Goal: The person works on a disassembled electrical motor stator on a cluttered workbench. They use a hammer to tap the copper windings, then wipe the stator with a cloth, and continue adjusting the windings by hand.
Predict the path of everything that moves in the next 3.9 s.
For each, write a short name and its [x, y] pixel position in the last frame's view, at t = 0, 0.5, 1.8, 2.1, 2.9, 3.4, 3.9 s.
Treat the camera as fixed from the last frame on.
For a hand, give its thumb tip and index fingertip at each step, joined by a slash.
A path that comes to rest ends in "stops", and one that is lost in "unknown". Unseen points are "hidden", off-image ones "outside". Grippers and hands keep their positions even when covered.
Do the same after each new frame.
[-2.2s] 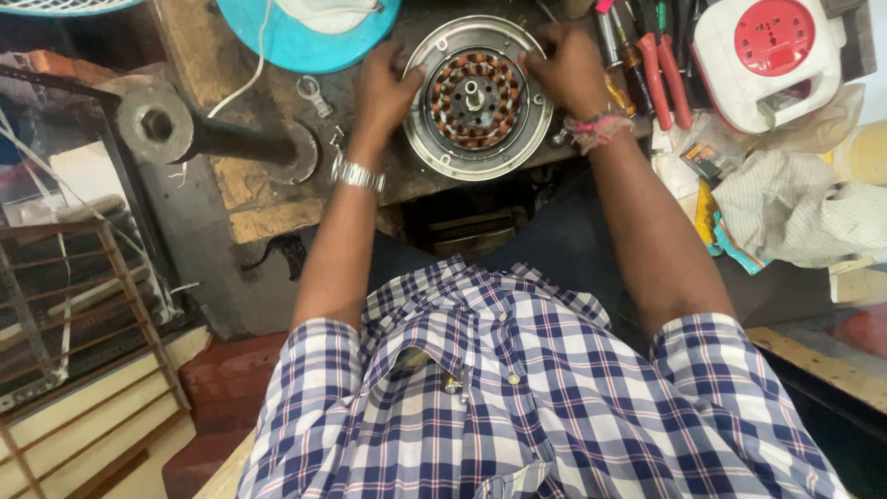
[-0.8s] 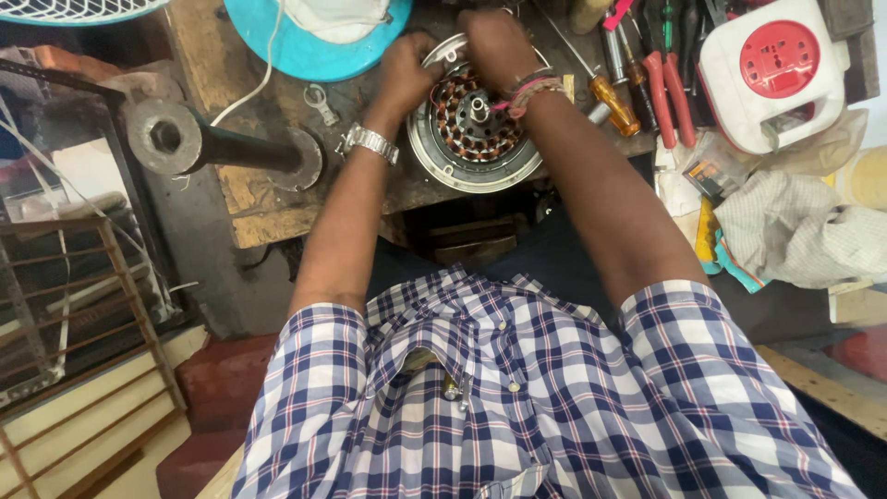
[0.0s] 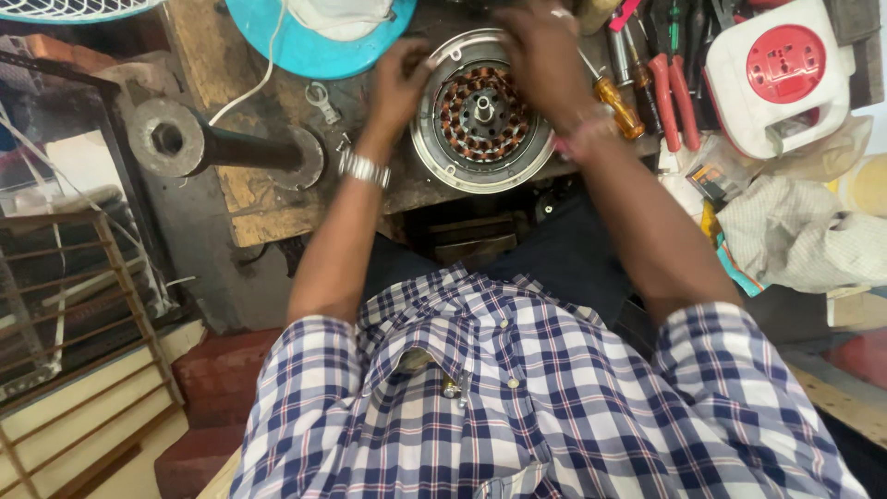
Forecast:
round fan motor housing with copper-wound stator: [484, 111] [493, 111] [504, 118] [513, 99] [484, 40] stops
left hand: [436, 60]/[432, 46] [495, 209]/[498, 182] [506, 192]/[510, 176] [507, 150]/[507, 137] [454, 10]/[450, 19] [454, 11]/[447, 3] [471, 11]/[437, 21]
right hand: [499, 36]/[498, 17] [527, 191]/[522, 196] [543, 185]/[536, 190] [553, 203]/[549, 197] [550, 202]/[546, 197] [542, 201]/[539, 198] [534, 9]/[531, 4]

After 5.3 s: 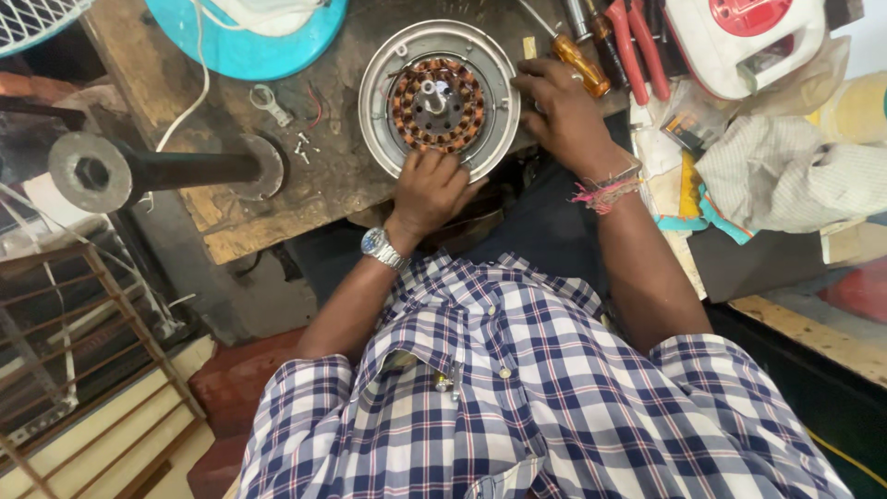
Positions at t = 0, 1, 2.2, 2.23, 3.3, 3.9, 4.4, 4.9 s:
left hand: [483, 183]/[463, 175] [458, 196]/[444, 176] [471, 197]/[463, 181] [467, 197]/[460, 184] [391, 147]/[381, 137] [388, 146]/[376, 141] [390, 138]/[369, 132] [381, 139]/[369, 128]
right hand: [527, 120]/[517, 82] [488, 170]/[491, 159] [510, 170]/[516, 154] [513, 166]/[519, 153] [496, 160]/[494, 163] [471, 164]/[481, 146] [465, 163]/[478, 144] [495, 184]/[494, 175]

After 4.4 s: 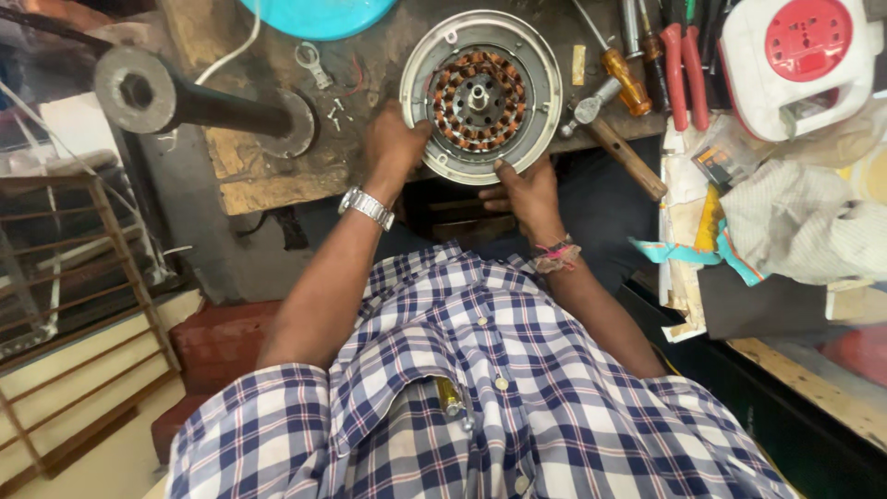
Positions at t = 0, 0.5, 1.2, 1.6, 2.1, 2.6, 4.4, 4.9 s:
round fan motor housing with copper-wound stator: [481, 97] [482, 100] [494, 107] [492, 113] [493, 108] [502, 102] [503, 42] [511, 45]
ball-peen hammer with wooden handle: [615, 144] [615, 144] [615, 144] [613, 140] [602, 153] [621, 171] [621, 171] [613, 156]
left hand: [426, 122]/[404, 111] [420, 123]/[408, 109] [481, 162]/[477, 160] [519, 87]/[523, 83] [527, 68]/[519, 97] [490, 193]/[493, 173] outside [505, 9]/outside
right hand: [500, 162]/[515, 144] [527, 188]/[526, 178] [543, 206]/[544, 197] [610, 176]/[636, 141] [590, 185]/[615, 154] [680, 96]/[695, 77] [699, 10]/outside [587, 184]/[623, 144]

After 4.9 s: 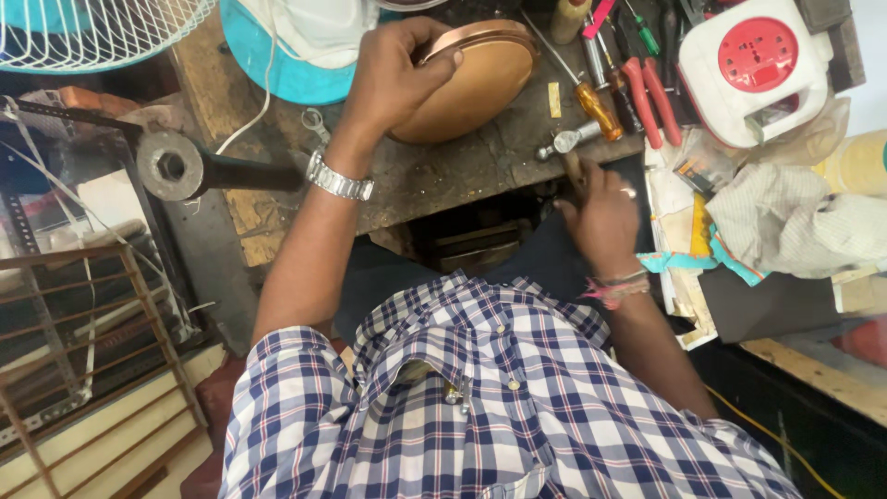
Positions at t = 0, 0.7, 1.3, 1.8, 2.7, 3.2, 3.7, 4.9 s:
round fan motor housing with copper-wound stator: [464, 80] [463, 80] [464, 75] [477, 85] [477, 82] [479, 93] [461, 112] [494, 89]
ball-peen hammer with wooden handle: [572, 166] [524, 109] [525, 73] [572, 90] [569, 94] [559, 95] [566, 110] [562, 94]
left hand: [453, 52]/[448, 41] [456, 45]/[453, 38] [460, 41]/outside [468, 46]/[448, 52] [468, 49]/[447, 58] [472, 40]/[452, 47] [423, 136]/[411, 115] [488, 75]/[478, 30]
right hand: [562, 197]/[589, 157] [500, 114]/[525, 85] [506, 96]/[533, 62] [542, 100]/[538, 91] [534, 108]/[522, 116] [520, 92]/[510, 94] [534, 130]/[535, 116] [534, 120]/[525, 112]

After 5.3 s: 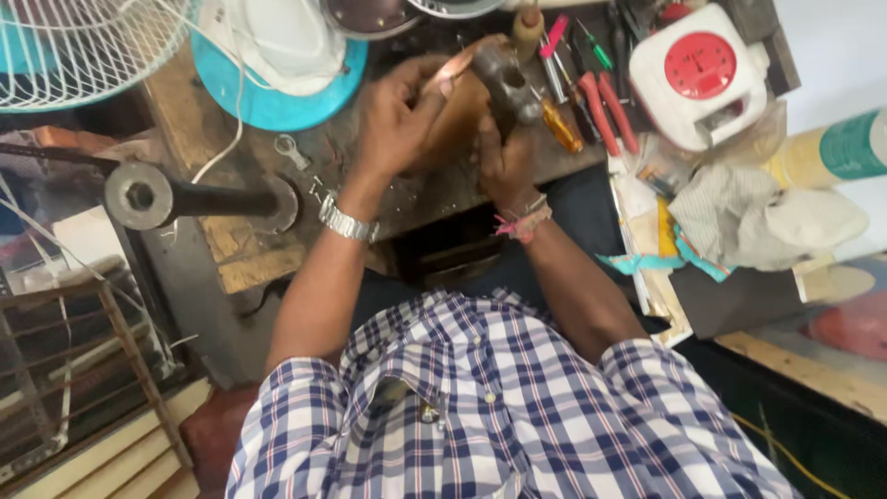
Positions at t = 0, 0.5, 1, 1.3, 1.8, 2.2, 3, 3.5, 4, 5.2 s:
round fan motor housing with copper-wound stator: [455, 108] [465, 124] [467, 124] [460, 119] [446, 124] [451, 136] [420, 143] [418, 144] [406, 146] [436, 162]
ball-peen hammer with wooden handle: [506, 97] [526, 123] [538, 129] [540, 118] [529, 147] [517, 149] [489, 137] [495, 141] [494, 144] [534, 203]
left hand: [446, 96]/[449, 72] [453, 91]/[454, 68] [455, 91]/[453, 70] [432, 105]/[430, 87] [454, 101]/[424, 89] [476, 112]/[449, 110] [419, 103]/[389, 119] [417, 95]/[386, 113] [398, 101]/[374, 117] [478, 226]/[457, 222]
right hand: [487, 130]/[479, 137] [499, 128]/[492, 122] [507, 125]/[491, 133] [512, 136]/[504, 140] [512, 165]/[507, 155] [497, 168]/[490, 164] [468, 151]/[460, 142] [466, 139]/[453, 153] [479, 152]/[470, 151] [533, 227]/[541, 193]

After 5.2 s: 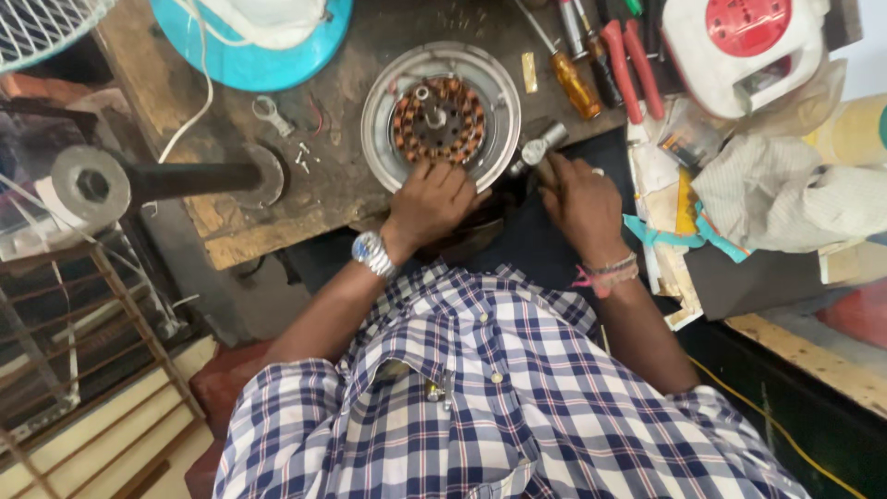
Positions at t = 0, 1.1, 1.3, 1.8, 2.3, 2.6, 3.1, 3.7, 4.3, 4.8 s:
round fan motor housing with copper-wound stator: [441, 119] [433, 94] [436, 95] [434, 89] [439, 85] [435, 113] [438, 118] [437, 122] [439, 130] [433, 133]
ball-peen hammer with wooden handle: [545, 166] [565, 154] [565, 154] [565, 154] [565, 154] [552, 144] [548, 142] [509, 106] [500, 95] [500, 102]
left hand: [485, 190]/[463, 186] [457, 179]/[454, 164] [463, 178]/[458, 166] [471, 176]/[461, 155] [420, 159]/[421, 149] [436, 178]/[432, 161] [436, 81]/[425, 64] [439, 88]/[424, 28] [444, 90]/[432, 28] [428, 97]/[412, 29]
right hand: [542, 193]/[553, 156] [521, 234]/[517, 224] [519, 233]/[517, 224] [516, 233]/[514, 223] [520, 229]/[517, 218] [550, 186]/[561, 161] [553, 163]/[567, 143] [496, 154]/[505, 121] [490, 141]/[497, 108] [486, 145]/[487, 122]

